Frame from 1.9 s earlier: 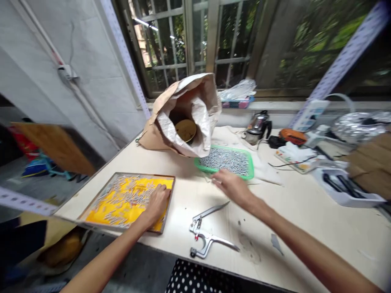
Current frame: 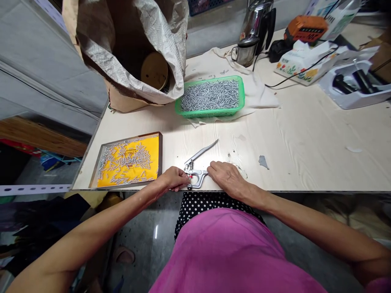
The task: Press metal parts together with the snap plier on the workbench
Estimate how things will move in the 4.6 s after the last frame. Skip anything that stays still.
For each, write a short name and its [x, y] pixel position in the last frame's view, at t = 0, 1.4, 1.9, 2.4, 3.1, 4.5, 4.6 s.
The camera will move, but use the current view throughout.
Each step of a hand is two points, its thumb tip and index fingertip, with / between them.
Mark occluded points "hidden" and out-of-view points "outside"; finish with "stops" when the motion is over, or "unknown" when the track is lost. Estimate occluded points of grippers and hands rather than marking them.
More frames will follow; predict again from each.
silver snap plier: [199, 171] [200, 172] [210, 170] [211, 168] [200, 170] stops
left hand: [193, 181]/[187, 185] [193, 180]/[188, 185] [214, 177]/[217, 160] [218, 171]/[212, 167] [238, 198]/[233, 174] [151, 168]/[154, 174] [156, 166]/[159, 167]
right hand: [215, 172]/[212, 176] [217, 174]/[208, 157] [225, 180]/[220, 161] [221, 166]/[222, 167] [210, 147]/[210, 148] [209, 160]/[207, 162] [215, 173]/[213, 173]

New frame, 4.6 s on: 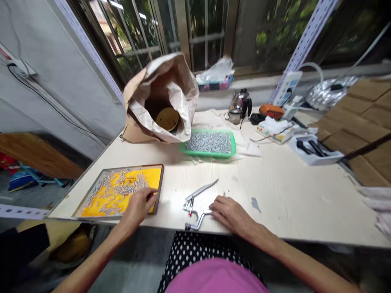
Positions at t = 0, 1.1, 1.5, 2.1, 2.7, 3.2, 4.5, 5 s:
silver snap plier: [199, 208] [200, 208] [200, 207] [200, 207] [201, 209] [209, 208] [193, 210] [192, 212]
small metal pin: [156, 193] [190, 213] [188, 214] [189, 215] [191, 213] hidden hidden hidden
left hand: [158, 196]/[159, 197] [193, 217]/[185, 224] [191, 219]/[187, 225] [191, 219]/[188, 225] [194, 215]/[192, 215] [213, 217]/[215, 198] [233, 256]/[229, 227] [145, 200]/[146, 201]
right hand: [212, 211]/[210, 211] [214, 214]/[216, 217] [215, 213]/[216, 217] [211, 220]/[205, 188] [211, 215]/[211, 201] [220, 219]/[221, 204] [199, 201]/[195, 199] [178, 215]/[179, 218]

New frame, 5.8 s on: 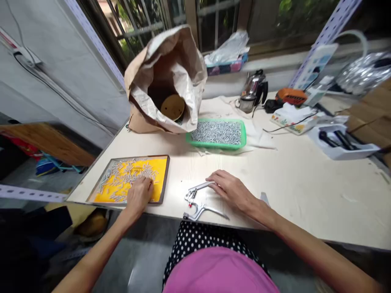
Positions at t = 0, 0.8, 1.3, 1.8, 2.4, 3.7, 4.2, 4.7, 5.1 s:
silver snap plier: [200, 203] [201, 201] [201, 199] [200, 200] [200, 201] [207, 196] [199, 200] [193, 203] [199, 205]
left hand: [151, 185]/[152, 186] [192, 209]/[189, 211] [189, 211]/[187, 216] [190, 211]/[188, 215] [190, 210]/[187, 216] [214, 206]/[214, 193] [228, 238]/[230, 214] [228, 243]/[224, 221] [159, 186]/[162, 187]
right hand: [212, 184]/[206, 182] [217, 208]/[217, 214] [218, 206]/[216, 212] [213, 209]/[214, 189] [215, 206]/[210, 186] [217, 201]/[217, 190] [212, 181]/[211, 181] [174, 207]/[175, 208] [210, 138]/[207, 132]

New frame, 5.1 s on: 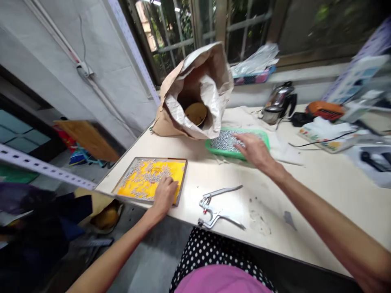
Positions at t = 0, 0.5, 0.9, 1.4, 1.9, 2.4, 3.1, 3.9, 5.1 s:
silver snap plier: [215, 210] [217, 207] [216, 207] [217, 207] [217, 206] [217, 206] [219, 206] [220, 206] [227, 210]
small metal pin: hidden [185, 188] [206, 209] [205, 210] [204, 209] [204, 210] [205, 210] [204, 210] hidden
left hand: [178, 186]/[180, 187] [185, 188]/[185, 190] [207, 212]/[204, 214] [209, 214]/[200, 219] [208, 214]/[203, 217] [208, 213]/[203, 216] [207, 214]/[203, 217] [209, 214]/[201, 219] [230, 215]/[227, 212]
right hand: [234, 144]/[230, 138] [230, 218]/[229, 215] [232, 217]/[232, 221] [232, 216]/[231, 219] [233, 216]/[232, 221] [236, 217]/[232, 222] [231, 221]/[231, 210] [235, 217]/[232, 195] [234, 214]/[234, 215]

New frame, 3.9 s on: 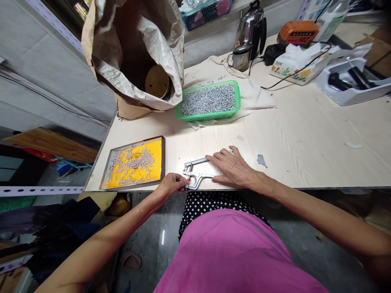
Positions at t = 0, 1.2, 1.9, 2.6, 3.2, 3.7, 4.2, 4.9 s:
silver snap plier: [198, 172] [206, 172] [197, 164] [193, 167] [195, 165] [196, 166] stops
left hand: [191, 181]/[185, 187] [210, 176]/[207, 174] [221, 183]/[223, 170] [183, 187]/[186, 184] [149, 171]/[151, 176] [182, 170]/[182, 174] [188, 170]/[187, 173] [193, 176]/[187, 179]
right hand: [213, 176]/[207, 159] [212, 174]/[213, 175] [216, 148]/[216, 147] [184, 173]/[187, 173] [190, 110]/[183, 103] [209, 172]/[208, 169] [211, 170]/[212, 172] [209, 168]/[210, 164]

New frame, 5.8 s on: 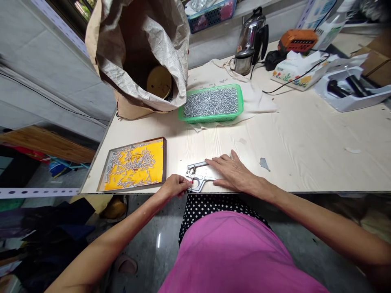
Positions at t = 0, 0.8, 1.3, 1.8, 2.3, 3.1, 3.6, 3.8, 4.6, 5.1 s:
silver snap plier: [200, 174] [208, 173] [209, 173] [202, 168] [196, 167] [195, 172] [193, 171] [194, 171] [198, 168] [198, 167]
small metal pin: [191, 181] hidden hidden hidden hidden [184, 133] hidden hidden hidden hidden
left hand: [195, 184]/[188, 190] [214, 182]/[213, 165] [215, 180]/[206, 176] [212, 180]/[214, 171] [224, 190]/[222, 173] [193, 183]/[195, 174] [152, 167]/[153, 169] [153, 167]/[154, 170] [186, 175]/[186, 176] [192, 176]/[190, 179]
right hand: [214, 180]/[205, 162] [214, 180]/[214, 164] [210, 177]/[216, 176] [217, 161]/[216, 158] [197, 165]/[197, 164] [184, 130]/[182, 132] [199, 146]/[195, 144] [204, 166]/[202, 165] [210, 169]/[211, 173] [211, 168]/[212, 174]

